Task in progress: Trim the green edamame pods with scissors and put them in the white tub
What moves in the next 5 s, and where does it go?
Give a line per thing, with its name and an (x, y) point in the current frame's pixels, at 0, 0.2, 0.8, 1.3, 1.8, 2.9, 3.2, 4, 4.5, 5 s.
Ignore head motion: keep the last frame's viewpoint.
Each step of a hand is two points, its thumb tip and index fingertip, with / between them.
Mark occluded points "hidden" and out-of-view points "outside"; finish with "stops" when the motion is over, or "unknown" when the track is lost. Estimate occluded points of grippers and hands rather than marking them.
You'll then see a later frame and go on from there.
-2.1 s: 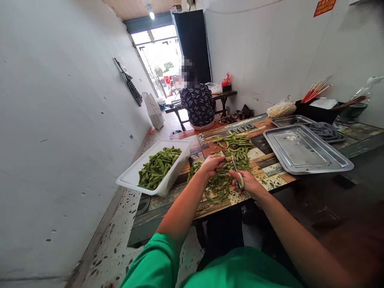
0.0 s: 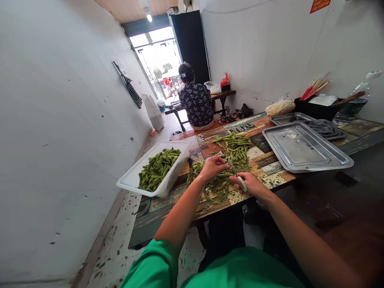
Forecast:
scissors with pale green handles: (238, 178) (238, 177) (238, 177) (237, 178) (246, 174) (241, 177) (242, 179) (240, 178) stops
green edamame pod: hidden hidden hidden hidden (225, 160) (230, 166) (226, 162) (226, 167) stops
left hand: (230, 166)/(226, 165) (230, 166)/(226, 165) (227, 162)/(225, 160) (230, 165)/(228, 167) (226, 160)/(224, 160) (234, 164)/(231, 166) (230, 159)/(227, 160) (230, 164)/(224, 167) stops
right hand: (228, 178)/(235, 183) (228, 179)/(236, 184) (229, 179)/(234, 182) (228, 180)/(233, 184) (236, 173)/(241, 178) (231, 176)/(241, 183) (233, 177)/(237, 184) (230, 177)/(234, 184) stops

